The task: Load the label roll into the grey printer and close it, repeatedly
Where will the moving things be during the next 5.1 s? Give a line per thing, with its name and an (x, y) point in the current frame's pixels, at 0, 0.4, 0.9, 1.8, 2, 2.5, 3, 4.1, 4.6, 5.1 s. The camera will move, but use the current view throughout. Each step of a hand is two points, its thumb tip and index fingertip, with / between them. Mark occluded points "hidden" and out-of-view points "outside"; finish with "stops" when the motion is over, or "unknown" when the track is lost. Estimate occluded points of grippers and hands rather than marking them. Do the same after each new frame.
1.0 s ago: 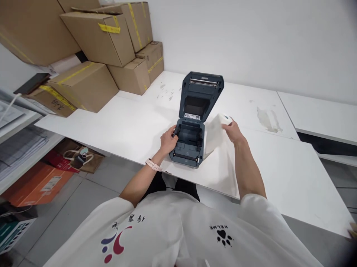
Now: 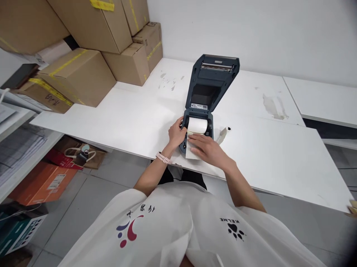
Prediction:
grey label printer with hinged lid: (201, 110) (201, 110) (202, 110) (201, 129) (200, 129) (202, 130) (200, 129) (201, 129) (203, 110) (201, 109)
left hand: (183, 128)/(185, 116) (183, 127)/(184, 116) (192, 147)/(181, 134) (188, 139)/(182, 130) (188, 138)/(183, 130) (196, 157)/(192, 164) (189, 153)/(189, 163) (178, 143)/(180, 130) (186, 129)/(185, 117) (184, 130)/(186, 117)
right hand: (192, 148)/(186, 139) (190, 150)/(185, 141) (248, 57)/(236, 54) (210, 145)/(206, 131) (211, 145)/(204, 133) (211, 145)/(203, 138) (206, 145)/(200, 138) (219, 151)/(220, 136) (224, 91)/(248, 67) (192, 131)/(189, 118)

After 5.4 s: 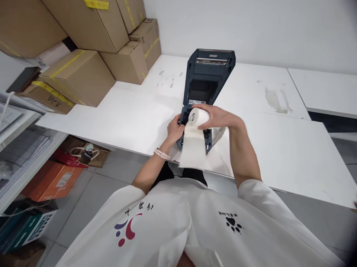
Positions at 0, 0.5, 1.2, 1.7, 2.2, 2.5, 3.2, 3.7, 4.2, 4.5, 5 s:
grey label printer with hinged lid: (199, 102) (198, 106) (198, 104) (199, 105) (198, 105) (198, 104) (198, 105) (197, 126) stops
large wide white label roll: (199, 118) (231, 109) (218, 114) stops
small narrow white label roll: (228, 125) (228, 125) (227, 124) (192, 124) (193, 125) stops
left hand: (183, 126)/(184, 113) (182, 127)/(183, 113) (182, 127)/(183, 113) (183, 126)/(183, 114) (187, 125)/(183, 115) (187, 125)/(184, 115) (181, 142)/(179, 133) (183, 128)/(177, 119) (185, 137)/(177, 126) (190, 151)/(188, 164) (180, 146)/(180, 156)
right hand: (198, 128)/(192, 107) (225, 118)/(227, 100) (226, 129)/(222, 125) (193, 125)/(191, 121) (191, 141)/(189, 137) (186, 146)/(182, 137) (243, 38)/(223, 48) (207, 135)/(203, 124) (208, 137)/(201, 127) (209, 137)/(201, 129) (197, 138)/(196, 135)

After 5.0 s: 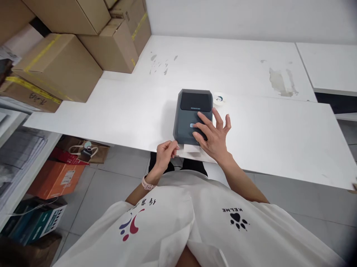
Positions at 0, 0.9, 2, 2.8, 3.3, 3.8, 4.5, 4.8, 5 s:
grey label printer with hinged lid: (194, 117) (195, 94) (196, 94) (196, 93) (195, 93) (195, 93) (195, 93) (195, 95) (195, 114)
large wide white label roll: (218, 101) (218, 101) (218, 101) (233, 88) (192, 111) stops
small narrow white label roll: (192, 118) (192, 118) (225, 121) hidden hidden (223, 121) stops
left hand: (177, 140)/(178, 150) (185, 116)/(179, 105) (179, 118)/(179, 104) (178, 118)/(179, 105) (178, 118)/(179, 105) (179, 117)/(179, 105) (189, 137)/(175, 121) (186, 139)/(174, 122) (172, 133)/(167, 121)
right hand: (195, 131)/(193, 127) (237, 32)/outside (223, 127)/(220, 119) (227, 90)/(221, 81) (186, 120)/(184, 105) (187, 143)/(184, 134) (231, 65)/(235, 46) unknown

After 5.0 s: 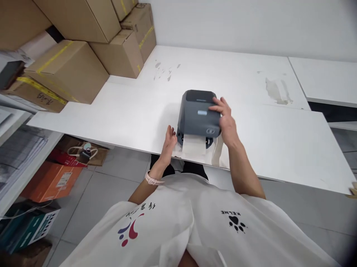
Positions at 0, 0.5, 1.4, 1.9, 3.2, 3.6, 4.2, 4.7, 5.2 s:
grey label printer with hinged lid: (199, 117) (198, 120) (197, 120) (197, 121) (197, 99) stops
large wide white label roll: (195, 117) (195, 117) (195, 117) (195, 117) (195, 117) (195, 116) (235, 96) (225, 103) (225, 103)
small narrow white label roll: (224, 125) (224, 125) (224, 125) (224, 125) (224, 125) (224, 125) (224, 125) (224, 125) (206, 110)
left hand: (176, 135)/(170, 124) (185, 132)/(176, 121) (192, 149)/(191, 158) (177, 135)/(176, 125) (182, 121)/(182, 114) stops
right hand: (223, 116)/(209, 107) (209, 133)/(202, 120) (201, 135)/(196, 129) (203, 139)/(207, 126) (203, 92)/(206, 72) (193, 125)/(187, 111) (229, 106)/(232, 87) (230, 123)/(230, 111) (206, 115)/(200, 109)

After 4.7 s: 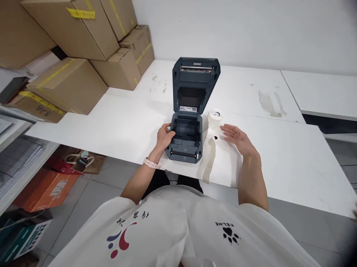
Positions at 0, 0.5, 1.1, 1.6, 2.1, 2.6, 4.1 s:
grey label printer with hinged lid: (189, 112) (188, 111) (188, 111) (188, 111) (188, 111) (187, 113) (185, 135)
small narrow white label roll: (215, 138) (194, 124) (182, 131) (182, 131) (183, 132) (184, 133) hidden
left hand: (173, 133)/(173, 125) (173, 133)/(172, 125) (174, 133)/(173, 125) (177, 132)/(174, 124) (179, 132)/(174, 124) (180, 148)/(171, 135) (170, 157)/(171, 162)
right hand: (220, 136)/(221, 124) (194, 130)/(189, 123) (183, 141)/(180, 139) (180, 155)/(176, 146) (177, 156)/(176, 147) (187, 148)/(185, 143) (193, 146)/(188, 143)

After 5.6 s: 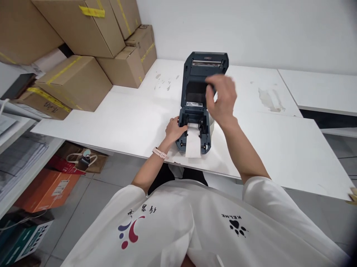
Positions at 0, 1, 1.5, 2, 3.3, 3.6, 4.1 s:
large wide white label roll: (220, 112) (220, 112) (221, 112) hidden (194, 123) stops
small narrow white label roll: (193, 127) (229, 124) (223, 125) stops
left hand: (187, 127)/(183, 118) (181, 128)/(182, 115) (181, 128)/(181, 115) (181, 128)/(181, 115) (184, 127)/(181, 115) (186, 130)/(181, 121) (187, 138)/(179, 128)
right hand: (206, 89)/(203, 78) (227, 129)/(225, 122) (221, 119)/(223, 106) unknown

